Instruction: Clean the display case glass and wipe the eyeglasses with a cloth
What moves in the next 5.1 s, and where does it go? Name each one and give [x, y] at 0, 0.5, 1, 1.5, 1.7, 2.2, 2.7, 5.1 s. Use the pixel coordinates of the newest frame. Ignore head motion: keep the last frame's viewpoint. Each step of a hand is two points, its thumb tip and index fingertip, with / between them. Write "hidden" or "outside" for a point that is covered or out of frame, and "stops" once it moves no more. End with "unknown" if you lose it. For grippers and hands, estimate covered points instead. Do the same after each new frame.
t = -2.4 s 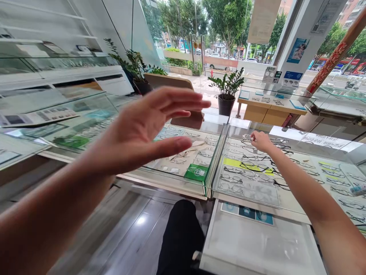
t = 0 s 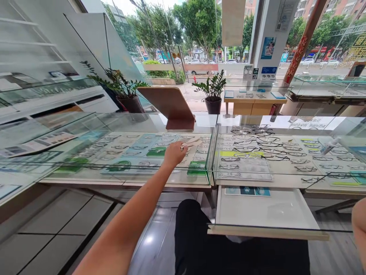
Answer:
beige cleaning cloth: [190, 145] [189, 145] [188, 146] [185, 145] [184, 144] [184, 143] [183, 143] [183, 135]
thin metal-framed eyeglasses: [229, 167] [229, 167] [229, 167] [229, 167] [229, 168] [220, 204] [214, 147] [215, 146]
left hand: [186, 146]/[184, 144] [185, 146]/[184, 144] [185, 146]/[182, 143] [177, 146]/[173, 145] [178, 146]/[174, 145] [178, 146]/[175, 145] [179, 146]/[175, 144] [178, 139]/[179, 135]

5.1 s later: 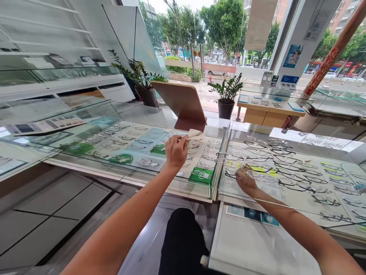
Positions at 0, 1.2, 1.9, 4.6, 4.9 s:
beige cleaning cloth: [192, 137] [177, 158] stops
dark thin-rimmed eyeglasses: [233, 174] [236, 145] [232, 144] [231, 147] [231, 147]
left hand: [185, 139]/[187, 136] [171, 145]/[169, 140] [171, 147]/[169, 142] [170, 149]/[164, 142] [172, 148]/[167, 141]
right hand: [236, 177]/[235, 177] [242, 145]/[240, 148] [235, 143]/[235, 144] unknown

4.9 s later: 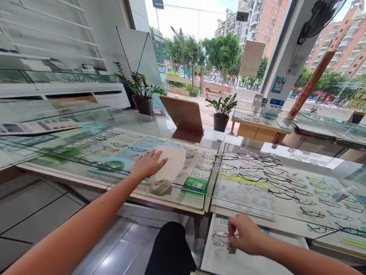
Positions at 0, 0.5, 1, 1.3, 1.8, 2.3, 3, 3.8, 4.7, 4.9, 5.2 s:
clear-framed eyeglasses: [224, 240] [227, 152] [225, 143] [224, 145] [227, 143] [226, 147] stops
left hand: [166, 158]/[160, 151] [167, 158]/[161, 151] [167, 159]/[162, 153] [167, 159]/[161, 153] [168, 160]/[162, 153] [167, 159]/[161, 153] [166, 149]/[155, 146] [240, 216]/[243, 208] [243, 245]/[247, 241] [246, 238]/[249, 236] [251, 230]/[253, 228]
right hand: [232, 240]/[231, 237] [232, 153]/[232, 154] [231, 145]/[230, 145] [229, 147]/[229, 145] [228, 144]/[230, 142] [235, 138]/[232, 137] [289, 174]/[286, 174] [276, 178]/[274, 180] [275, 183]/[272, 184] [276, 189]/[273, 190] [274, 190]/[270, 192]

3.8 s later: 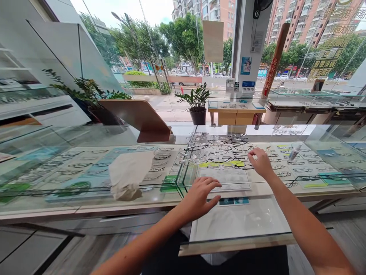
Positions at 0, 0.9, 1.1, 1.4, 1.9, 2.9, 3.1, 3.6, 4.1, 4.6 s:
left hand: [219, 194]/[221, 187] [220, 216]/[224, 212] [222, 210]/[226, 207] [228, 202]/[230, 200] [216, 148]/[216, 147] [220, 139]/[218, 137] [221, 147]/[219, 145] [218, 153]/[218, 149] [219, 147]/[218, 145] [221, 169]/[219, 164]
right hand: [249, 154]/[248, 156] [249, 158]/[248, 160] [251, 163]/[249, 165] [250, 165]/[247, 167] stops

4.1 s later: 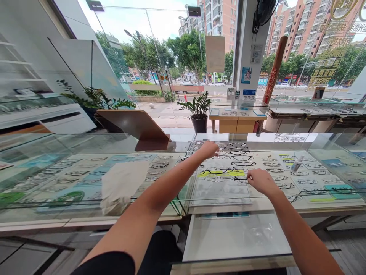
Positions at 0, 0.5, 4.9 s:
left hand: [218, 156]/[218, 154] [219, 180]/[218, 174] unknown

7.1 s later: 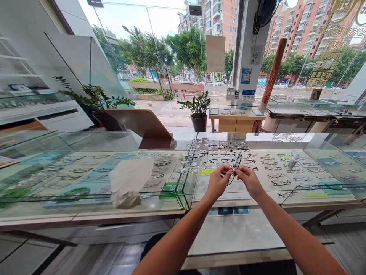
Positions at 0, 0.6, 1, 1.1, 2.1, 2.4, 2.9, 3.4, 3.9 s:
small spray bottle: [293, 162] [293, 162] [293, 162] [293, 162] [293, 162] [293, 162] [293, 162] [279, 154] [263, 155]
black-framed eyeglasses: [234, 170] [234, 171] [237, 166] [239, 167] [244, 160] [245, 160] [269, 155] [324, 162] [308, 156]
left hand: [233, 169]/[232, 172] [231, 169]/[231, 172] [221, 159]/[222, 161] [216, 154]/[218, 156] [231, 166]/[231, 166] [231, 166]/[233, 165] [238, 166]/[239, 166] [288, 161]/[280, 151] [263, 155]/[260, 156]
right hand: [235, 169]/[236, 173] [235, 170]/[236, 174] [237, 166]/[240, 169] [238, 165]/[242, 169] [251, 156]/[248, 157] [252, 156]/[249, 156] [268, 154]/[267, 153] [323, 162]/[320, 162] [306, 156]/[301, 156]

